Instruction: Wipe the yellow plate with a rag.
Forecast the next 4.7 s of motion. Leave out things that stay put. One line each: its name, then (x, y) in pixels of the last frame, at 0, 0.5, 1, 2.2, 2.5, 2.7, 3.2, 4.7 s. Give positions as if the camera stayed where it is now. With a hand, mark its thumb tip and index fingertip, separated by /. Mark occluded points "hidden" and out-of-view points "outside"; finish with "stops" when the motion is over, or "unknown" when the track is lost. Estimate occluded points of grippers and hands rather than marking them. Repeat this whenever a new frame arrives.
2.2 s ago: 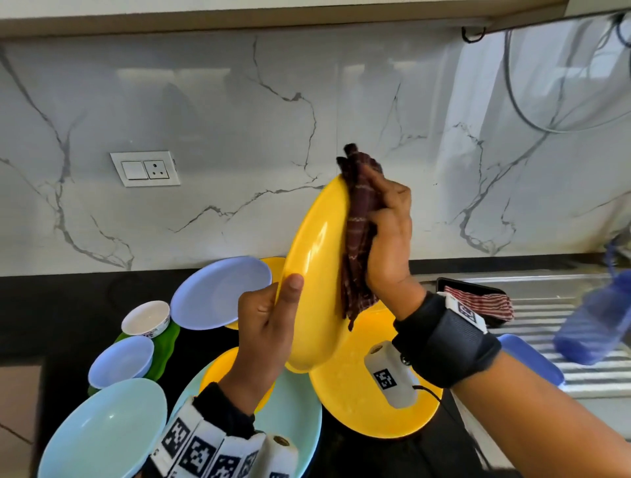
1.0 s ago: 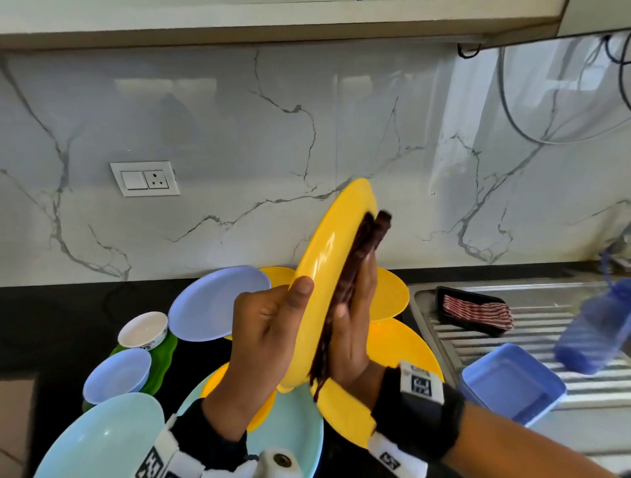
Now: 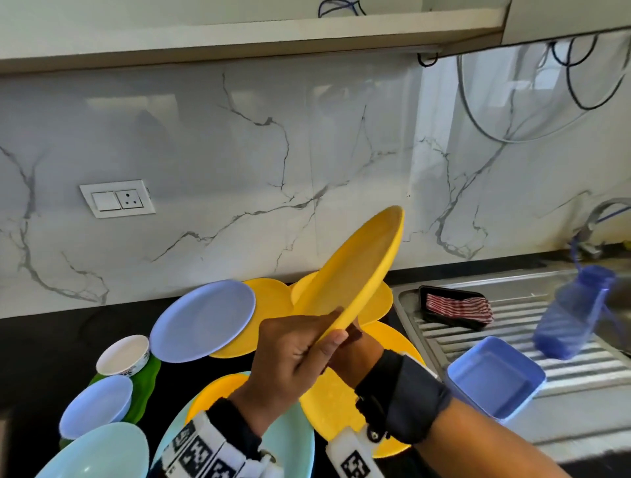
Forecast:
large yellow plate: (353, 271) (274, 284) (229, 353) (210, 399) (192, 414) (178, 408) (202, 395) (210, 421)
maroon checked rag: (321, 285) (358, 325) (338, 369) (251, 376) (261, 327) (196, 341) (177, 412) (263, 341)
left hand: (340, 324)/(327, 354) (308, 360)/(280, 340) (148, 339)/(184, 342) (127, 409)/(186, 360) (107, 440)/(166, 377) (83, 434)/(162, 370) (102, 409)/(175, 368) (132, 425)/(189, 365)
right hand: (342, 291)/(337, 330) (340, 312)/(346, 297) (317, 317)/(319, 311) (267, 362)/(267, 340) (275, 319)/(284, 290) (178, 375)/(200, 308) (172, 468)/(133, 429) (279, 326)/(277, 297)

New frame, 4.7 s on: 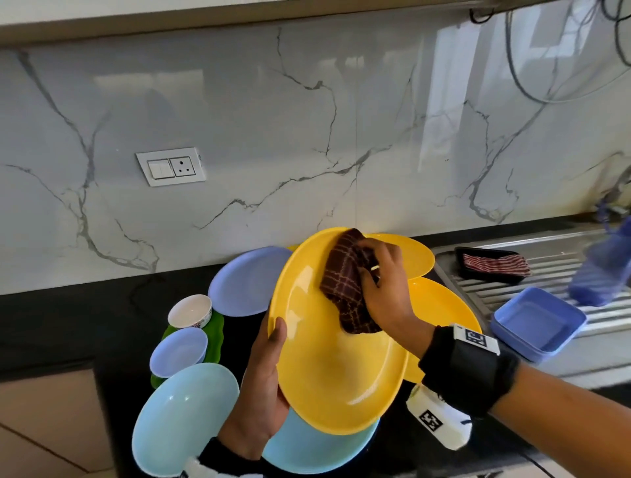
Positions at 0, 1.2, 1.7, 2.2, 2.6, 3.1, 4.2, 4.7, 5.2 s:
large yellow plate: (338, 331) (324, 345) (304, 320) (294, 290) (284, 284) (305, 306) (284, 288) (285, 295) (312, 299)
maroon checked rag: (348, 281) (335, 259) (366, 293) (358, 336) (366, 348) (322, 293) (292, 367) (367, 319) (329, 257)
left hand: (291, 326)/(299, 295) (264, 353)/(269, 282) (257, 337)/(256, 266) (251, 309)/(232, 254) (239, 303)/(227, 281) (254, 299)/(270, 283) (221, 297)/(255, 281) (221, 307)/(244, 284) (243, 324)/(268, 295)
right hand: (362, 267)/(359, 241) (313, 251)/(325, 211) (364, 255)/(370, 255) (361, 295)/(363, 307) (361, 312)/(376, 310) (304, 334)/(322, 274) (323, 391)/(278, 364) (392, 350)/(358, 332) (317, 290)/(323, 248)

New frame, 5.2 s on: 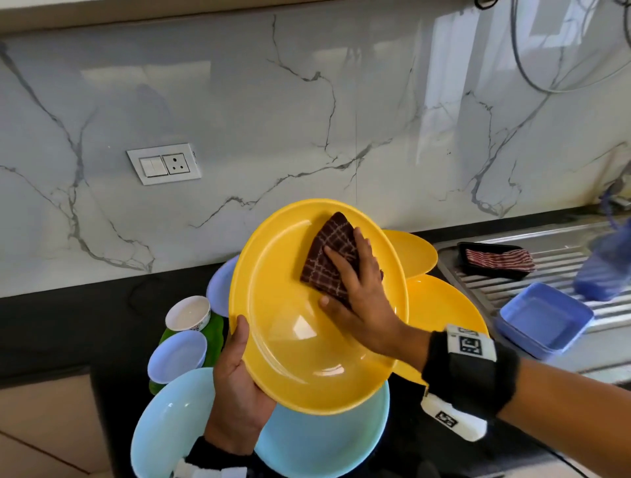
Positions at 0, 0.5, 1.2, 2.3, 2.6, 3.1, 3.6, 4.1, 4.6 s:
large yellow plate: (317, 306) (310, 292) (326, 308) (310, 318) (284, 297) (276, 289) (299, 320) (300, 331) (266, 288)
maroon checked rag: (332, 258) (324, 381) (263, 315) (353, 233) (362, 278) (317, 371) (330, 250) (257, 283) (283, 389)
left hand: (244, 337)/(269, 302) (242, 310)/(275, 285) (218, 308)/(264, 295) (253, 321)/(249, 283) (222, 303)/(220, 267) (208, 298)/(213, 267) (230, 306)/(236, 284) (233, 312)/(249, 283) (189, 298)/(208, 273)
right hand: (321, 294)/(326, 249) (337, 412)/(310, 380) (273, 365)/(244, 319) (342, 256)/(353, 213) (359, 303)/(363, 263) (341, 381)/(331, 363) (302, 267)/(321, 220) (257, 312)/(252, 261) (309, 409)/(270, 375)

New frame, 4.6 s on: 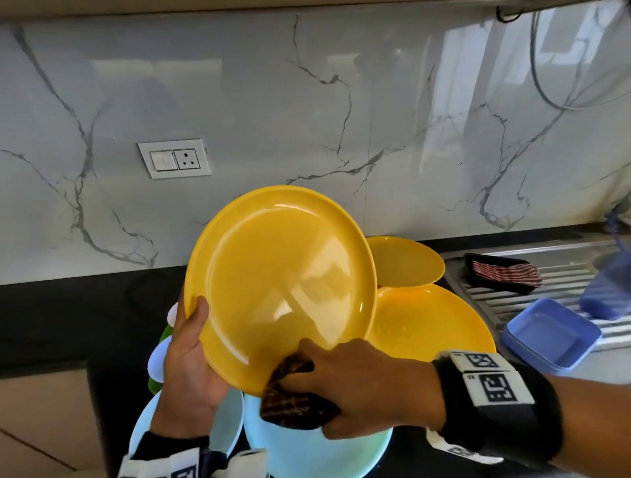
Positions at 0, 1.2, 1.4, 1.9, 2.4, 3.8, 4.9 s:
large yellow plate: (281, 291) (325, 321) (321, 338) (291, 305) (285, 297) (352, 348) (352, 307)
maroon checked rag: (294, 396) (279, 370) (281, 304) (361, 305) (320, 379) (365, 238) (388, 280)
left hand: (203, 298)/(223, 272) (239, 314)/(281, 296) (252, 305)/(269, 285) (229, 298)/(230, 263) (204, 276)/(199, 258) (300, 331)/(299, 362) (317, 304)/(274, 346)
right hand: (321, 419)/(281, 381) (286, 371)/(285, 386) (285, 296)/(270, 309) (372, 315)/(355, 290) (314, 385)/(304, 358) (355, 273)/(347, 223) (375, 280)/(371, 282)

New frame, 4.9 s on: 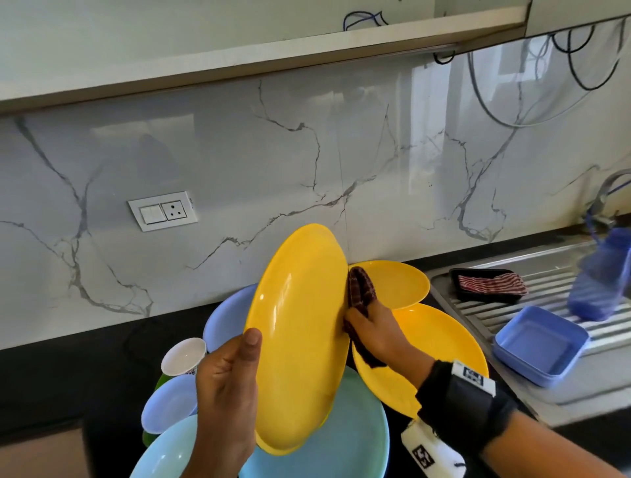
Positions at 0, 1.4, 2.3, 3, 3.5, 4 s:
large yellow plate: (299, 338) (287, 361) (311, 292) (332, 305) (346, 314) (355, 315)
maroon checked rag: (362, 306) (286, 260) (306, 352) (390, 334) (445, 322) (537, 307)
left hand: (255, 339)/(235, 382) (236, 340)/(235, 379) (293, 330)/(303, 351) unknown
right hand: (349, 307)/(346, 310) (279, 298)/(267, 251) (293, 310)/(290, 323) unknown

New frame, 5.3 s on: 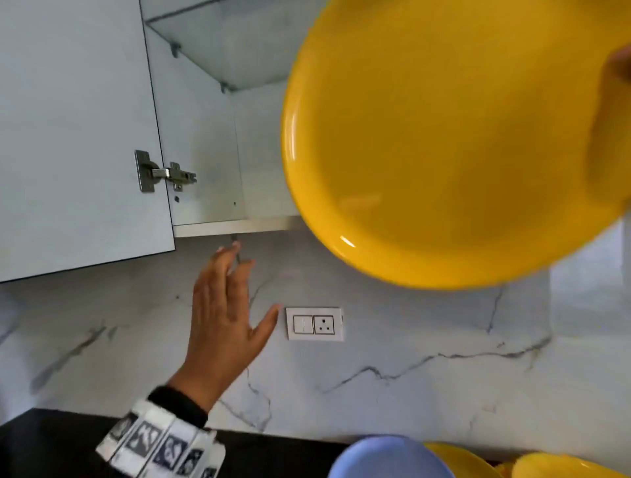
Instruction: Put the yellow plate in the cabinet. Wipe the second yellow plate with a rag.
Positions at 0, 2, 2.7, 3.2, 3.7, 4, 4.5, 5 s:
large yellow plate: hidden (247, 173) (264, 169) hidden hidden hidden hidden hidden
left hand: (281, 307)/(254, 266) (276, 226)/(256, 221) (273, 225)/(255, 221) unknown

